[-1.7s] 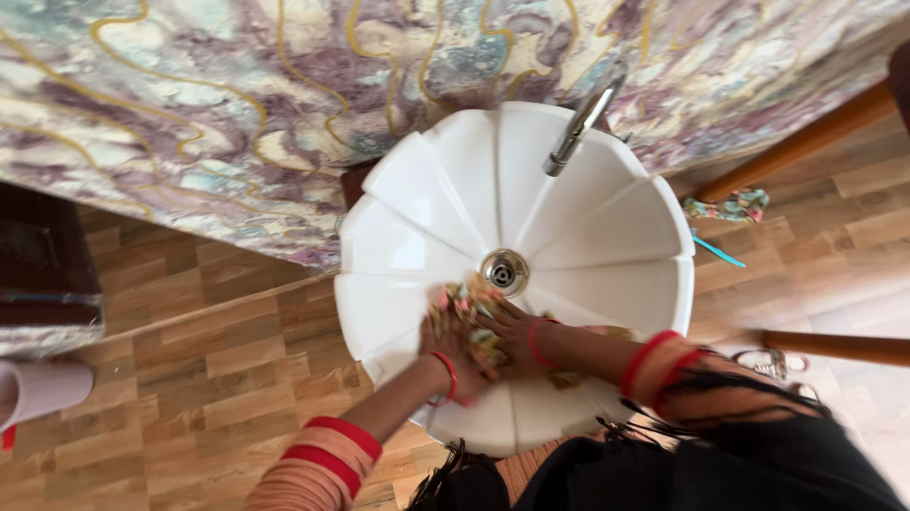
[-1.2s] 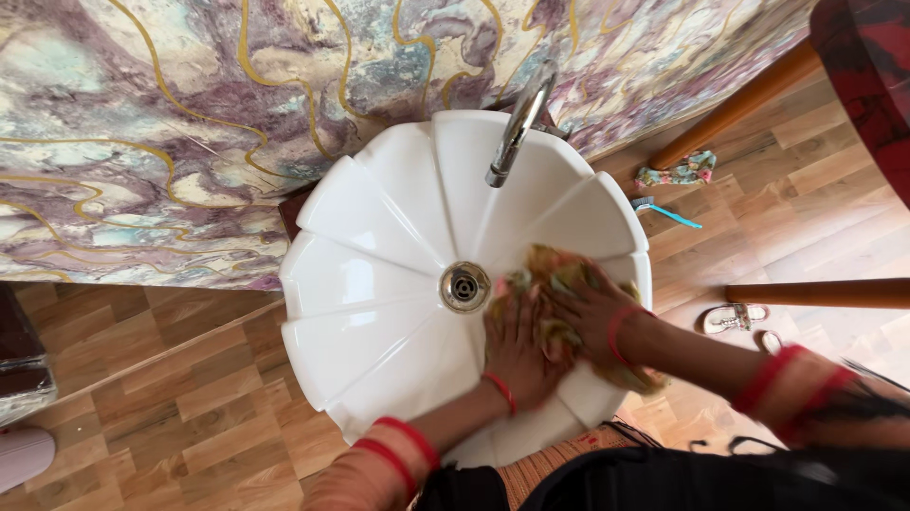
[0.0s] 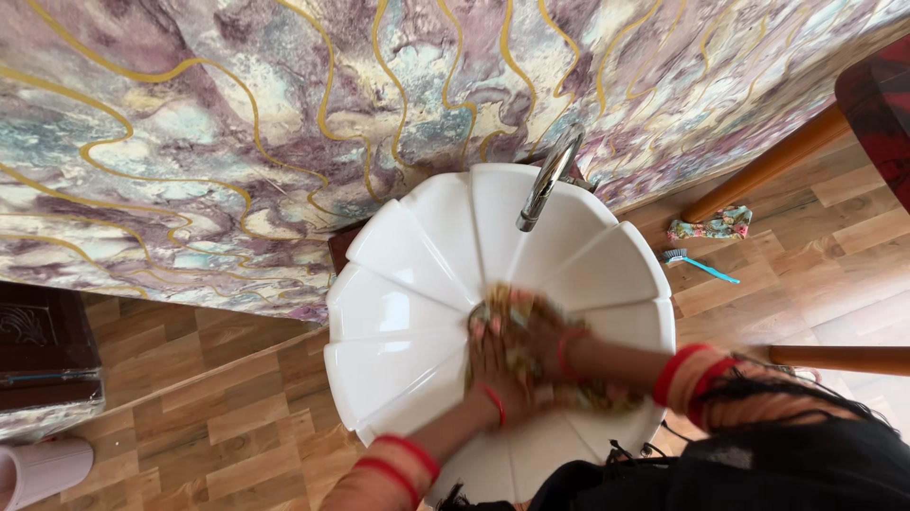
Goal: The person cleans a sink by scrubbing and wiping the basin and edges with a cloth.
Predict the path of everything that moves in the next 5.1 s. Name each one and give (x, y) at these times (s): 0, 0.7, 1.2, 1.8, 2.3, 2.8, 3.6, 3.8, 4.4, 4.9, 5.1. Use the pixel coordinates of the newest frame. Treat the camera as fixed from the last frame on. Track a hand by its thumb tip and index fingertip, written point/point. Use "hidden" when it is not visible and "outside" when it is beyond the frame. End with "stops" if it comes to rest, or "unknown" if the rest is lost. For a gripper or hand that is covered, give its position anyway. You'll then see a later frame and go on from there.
floral cleaning cloth: (526, 341) (450, 315) (425, 410) (494, 386) (406, 352) (470, 337) (578, 325) (573, 292) (509, 308) (498, 241) (459, 251)
left hand: (549, 391)/(522, 338) (456, 355)/(433, 305) (421, 478)/(414, 407) (487, 432)/(469, 359) (389, 380)/(375, 329) (455, 355)/(452, 301) (578, 351)/(550, 297) (578, 312)/(549, 267) (531, 326)/(498, 302) (500, 261)/(465, 232) (450, 268)/(422, 231)
right hand: (538, 390)/(511, 354) (455, 356)/(442, 303) (434, 465)/(413, 434) (490, 424)/(490, 389) (389, 399)/(396, 363) (459, 371)/(464, 330) (583, 332)/(559, 294) (578, 286)/(557, 244) (516, 308)/(477, 276) (497, 238)/(485, 192) (457, 260)/(440, 211)

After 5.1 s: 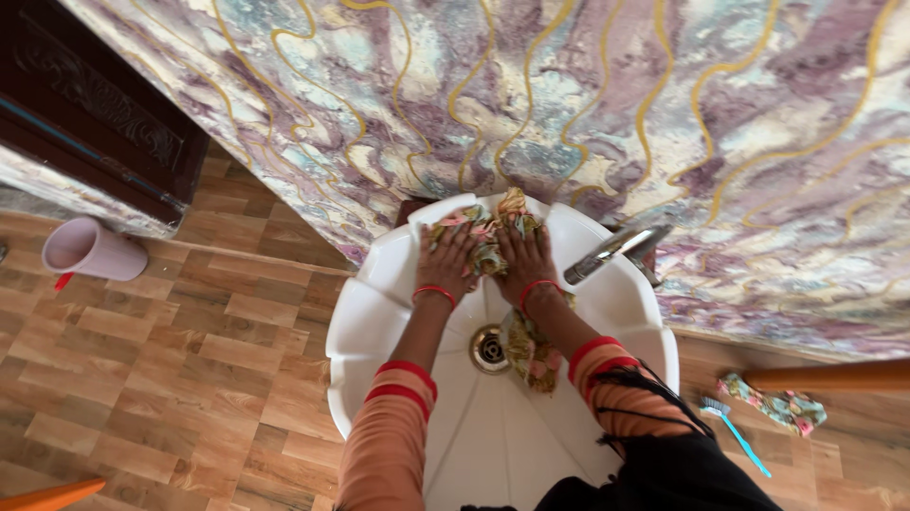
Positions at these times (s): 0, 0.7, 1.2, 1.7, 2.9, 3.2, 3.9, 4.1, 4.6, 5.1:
floral cleaning cloth: (498, 267) (480, 313) (477, 436) (401, 310) (400, 405) (417, 414) (411, 407) (417, 408) (436, 425) (418, 308)
left hand: (481, 276)/(477, 232) (474, 334)/(457, 291) (456, 465)/(446, 414) (396, 330)/(384, 293) (389, 412)/(406, 359) (417, 454)/(426, 396) (417, 439)/(416, 361) (400, 447)/(391, 375) (426, 495)/(430, 409) (409, 330)/(406, 289)
right hand: (491, 273)/(502, 225) (472, 332)/(479, 278) (508, 489)/(467, 406) (413, 345)/(409, 315) (439, 474)/(411, 413) (427, 388)/(422, 371) (415, 421)/(431, 361) (421, 428)/(439, 370) (435, 470)/(435, 421) (406, 338)/(413, 301)

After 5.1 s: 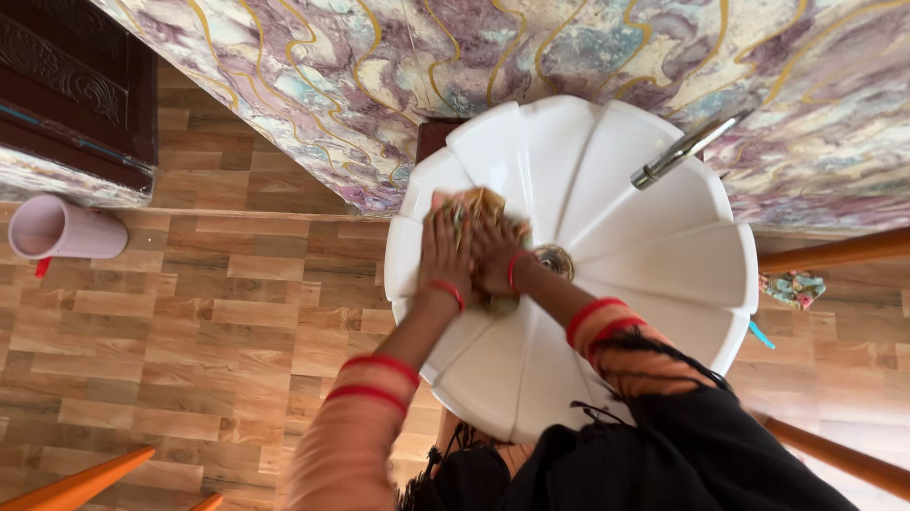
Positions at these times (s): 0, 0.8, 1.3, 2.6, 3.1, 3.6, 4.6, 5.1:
floral cleaning cloth: (478, 238) (441, 269) (533, 199) (594, 262) (629, 205) (630, 162) (606, 172) (638, 129)
left hand: (474, 264)/(463, 220) (445, 318)/(439, 248) (516, 243)/(528, 179) (559, 317)/(554, 250) (598, 230)/(578, 181) (616, 188)/(607, 127) (603, 218)/(590, 154) (636, 188)/(627, 114)
right hand: (470, 273)/(467, 233) (431, 319)/(423, 276) (515, 229)/(530, 182) (573, 277)/(604, 230) (614, 228)/(639, 181) (617, 184)/(624, 138) (590, 203)/(608, 154) (619, 174)/(640, 119)

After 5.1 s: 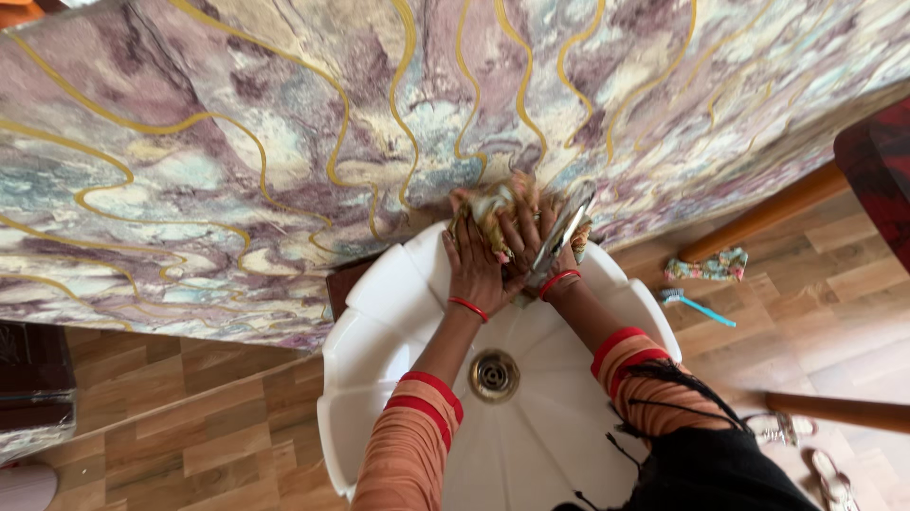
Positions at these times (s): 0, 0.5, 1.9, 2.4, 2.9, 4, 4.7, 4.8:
floral cleaning cloth: (503, 227) (500, 230) (457, 298) (383, 287) (410, 256) (459, 231) stops
left hand: (525, 276)/(487, 220) (494, 193)/(484, 209) (459, 336)/(437, 306) (390, 325)/(346, 307) (412, 269)/(377, 239) (453, 267)/(431, 239) (445, 280)/(426, 251) (442, 272)/(425, 242)
right hand: (507, 268)/(501, 219) (495, 200)/(515, 214) (454, 336)/(452, 295) (389, 328)/(371, 289) (409, 273)/(410, 228) (465, 269)/(463, 236) (456, 282)/(469, 231) (454, 261)/(464, 214)

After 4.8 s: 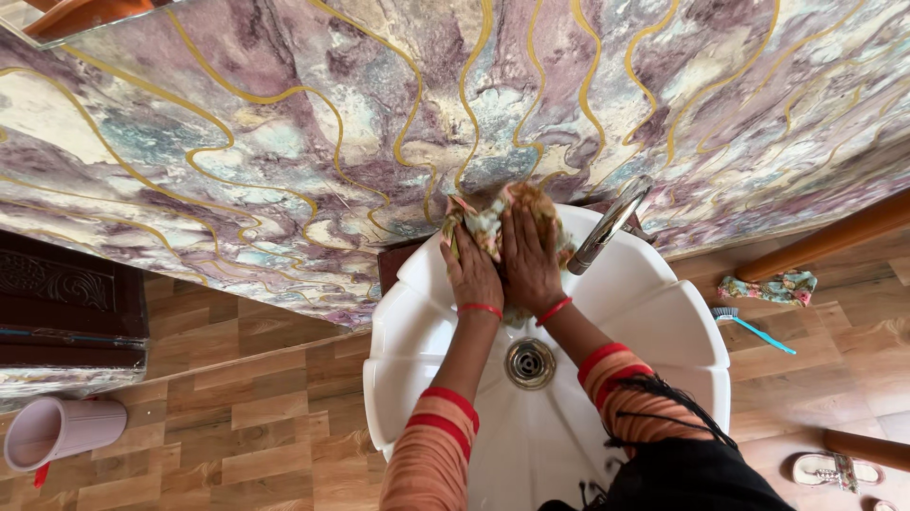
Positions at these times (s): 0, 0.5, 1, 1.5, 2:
floral cleaning cloth: (500, 231) (510, 256) (447, 398) (384, 345) (374, 332)
left hand: (482, 265)/(469, 235) (492, 289)/(479, 255) (456, 425)/(434, 390) (391, 364)/(352, 346) (388, 349)/(355, 328)
right hand: (495, 254)/(509, 210) (502, 282)/(517, 238) (467, 452)/(448, 402) (391, 392)/(373, 332) (386, 356)/(354, 297)

